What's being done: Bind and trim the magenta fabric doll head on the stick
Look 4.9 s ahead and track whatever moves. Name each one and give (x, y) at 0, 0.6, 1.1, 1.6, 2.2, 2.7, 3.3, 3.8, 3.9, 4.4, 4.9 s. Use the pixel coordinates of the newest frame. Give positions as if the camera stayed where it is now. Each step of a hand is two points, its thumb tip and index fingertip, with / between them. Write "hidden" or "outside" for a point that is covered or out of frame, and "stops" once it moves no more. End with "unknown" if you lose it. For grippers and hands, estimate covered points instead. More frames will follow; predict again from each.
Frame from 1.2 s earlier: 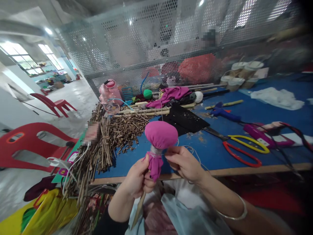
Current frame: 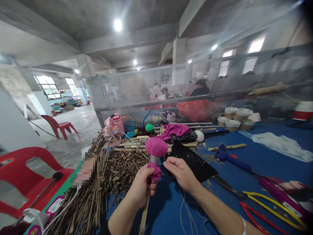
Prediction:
magenta fabric doll head on a stick: (154, 160) (157, 173) (157, 164) (156, 163) (159, 168) (156, 163) (160, 169) (158, 166) (158, 166) (157, 166) (159, 167)
thin grey string: (186, 209) (186, 217) (189, 225) (190, 225) (190, 224) (187, 214) (187, 220) (188, 217) stops
left hand: (155, 167)/(151, 172) (157, 185)/(154, 189) (158, 167)/(156, 175) (152, 165)/(153, 179) (158, 169)/(161, 177) (152, 165)/(154, 180) (154, 167)/(158, 186) (160, 171)/(156, 175) (160, 172)/(157, 175) (158, 170)/(155, 173) (155, 169)/(156, 183)
right hand: (161, 162)/(170, 171) (160, 176)/(161, 174) (159, 166)/(161, 170) (163, 169)/(166, 170) (159, 170)/(163, 173) (165, 169)/(166, 172) (163, 174)/(166, 173) (165, 173)/(162, 173) (167, 173)/(160, 172) (165, 173)/(160, 174) (164, 174)/(168, 171)

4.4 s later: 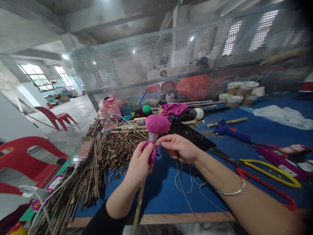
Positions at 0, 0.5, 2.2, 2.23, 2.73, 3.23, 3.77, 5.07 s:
magenta fabric doll head on a stick: (153, 138) (156, 140) (158, 138) (157, 138) (153, 144) (155, 141) (151, 140) (162, 132)
thin grey string: (182, 180) (185, 181) (186, 182) (185, 181) (185, 182) (187, 182) (189, 180) (185, 179)
left hand: (154, 142)/(152, 147) (151, 141)/(153, 154) (156, 142)/(152, 141) (156, 142)/(152, 141) (158, 143)/(153, 142) (164, 152)/(158, 150) (162, 155)/(151, 156) outside/(158, 225)
right hand: (162, 144)/(157, 146) (161, 144)/(166, 143) (157, 142)/(164, 145) (156, 142)/(162, 144) (151, 149)/(154, 150) (154, 145)/(159, 149) (155, 145)/(152, 142) (162, 134)/(169, 138)

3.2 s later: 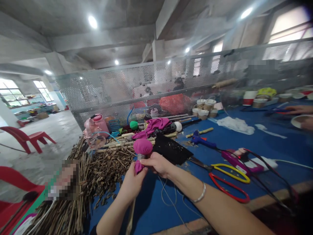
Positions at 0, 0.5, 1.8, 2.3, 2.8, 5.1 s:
magenta fabric doll head on a stick: (141, 158) (136, 157) (146, 149) (143, 152) (137, 151) (142, 155)
thin grey string: (169, 195) (169, 192) (167, 191) (161, 189) hidden (170, 195)
left hand: (149, 167)/(144, 166) (147, 171)/(137, 173) outside unknown
right hand: (139, 162)/(145, 165) (139, 162)/(138, 159) (145, 151)/(153, 153) (142, 154)/(151, 157) unknown

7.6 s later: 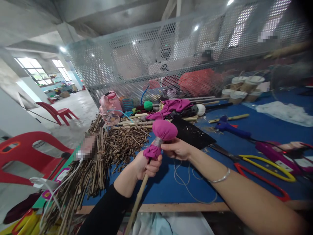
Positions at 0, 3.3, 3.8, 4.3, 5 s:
magenta fabric doll head on a stick: (157, 143) (144, 153) (139, 152) (152, 158) (148, 138)
thin grey string: (183, 175) (173, 213) (166, 211) (161, 208) (177, 181)
left hand: (157, 145)/(158, 156) (144, 154)/(141, 170) (140, 153)/(137, 170) (151, 158)/(149, 173) (141, 138)/(145, 156)

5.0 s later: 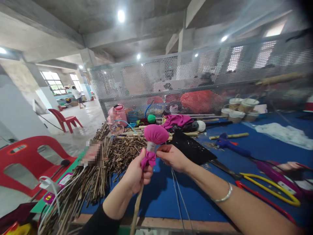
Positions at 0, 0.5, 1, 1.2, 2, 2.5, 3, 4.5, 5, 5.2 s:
magenta fabric doll head on a stick: (151, 148) (158, 148) (155, 149) (154, 149) (158, 150) (155, 150) (155, 152) (159, 153) (154, 152) (154, 152)
thin grey string: (177, 191) (176, 184) (175, 183) (175, 182) (176, 190) (178, 185) (176, 189) (182, 195) stops
left hand: (145, 147)/(147, 165) (146, 145)/(158, 156) (155, 152)/(156, 161) (155, 152)/(155, 161) (153, 148)/(160, 159) (149, 153)/(151, 166) (153, 156)/(155, 167) (152, 151)/(160, 170) (157, 156)/(155, 166) (157, 157)/(155, 166)
right hand: (155, 153)/(158, 157) (159, 152)/(158, 153) (154, 151)/(155, 155) (156, 151)/(162, 155) (155, 150)/(160, 157) (161, 152)/(162, 157) (159, 155)/(160, 154) (160, 157)/(161, 156) (159, 157)/(160, 159) (160, 162)/(161, 165)

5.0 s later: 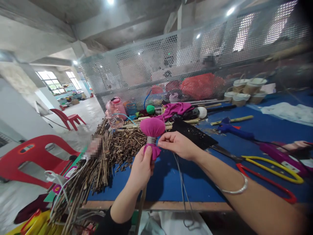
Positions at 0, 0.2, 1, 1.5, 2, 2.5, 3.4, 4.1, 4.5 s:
magenta fabric doll head on a stick: (151, 141) (151, 141) (157, 145) (149, 142) (151, 145) (151, 144) (146, 149) (152, 150) (151, 147)
thin grey string: (181, 178) (179, 178) (180, 179) (180, 180) (179, 181) (177, 185) (178, 183) (178, 185) (179, 192)
left hand: (153, 144)/(153, 154) (153, 145)/(153, 154) (151, 144)/(154, 160) (144, 146)/(149, 159) (143, 145)/(148, 162) (150, 150)/(151, 148) (140, 148)/(144, 166) unknown

